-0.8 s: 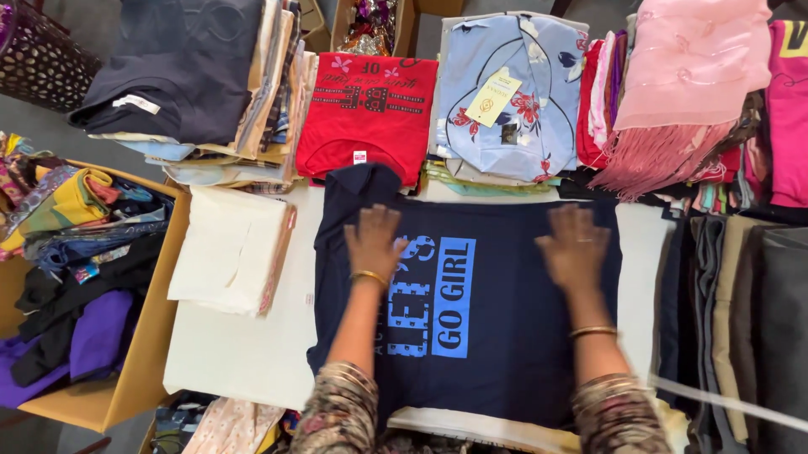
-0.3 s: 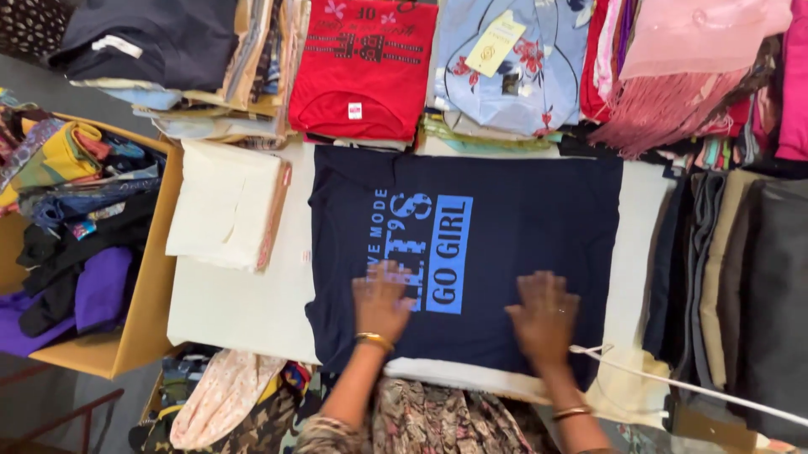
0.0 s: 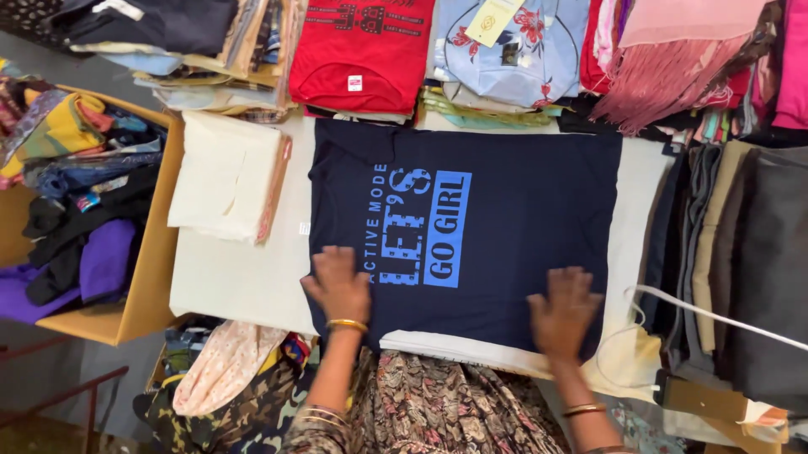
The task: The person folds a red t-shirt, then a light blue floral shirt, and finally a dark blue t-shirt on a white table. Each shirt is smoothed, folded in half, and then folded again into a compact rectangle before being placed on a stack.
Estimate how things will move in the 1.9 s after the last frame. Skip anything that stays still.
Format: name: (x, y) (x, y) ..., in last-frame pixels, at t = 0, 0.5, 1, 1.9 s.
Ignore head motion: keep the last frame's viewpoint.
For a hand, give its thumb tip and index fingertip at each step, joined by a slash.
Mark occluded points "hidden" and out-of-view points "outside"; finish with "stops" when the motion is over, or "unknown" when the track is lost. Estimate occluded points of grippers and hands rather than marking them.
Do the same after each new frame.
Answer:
dark blue printed t-shirt: (463, 237) (471, 239) (467, 236) (450, 352)
left hand: (364, 274)/(347, 248) (323, 307)/(302, 292) (338, 319)/(339, 322) (84, 296)/(130, 276)
right hand: (532, 296)/(555, 270) (582, 322)/(614, 301) (580, 323)/(581, 309) outside

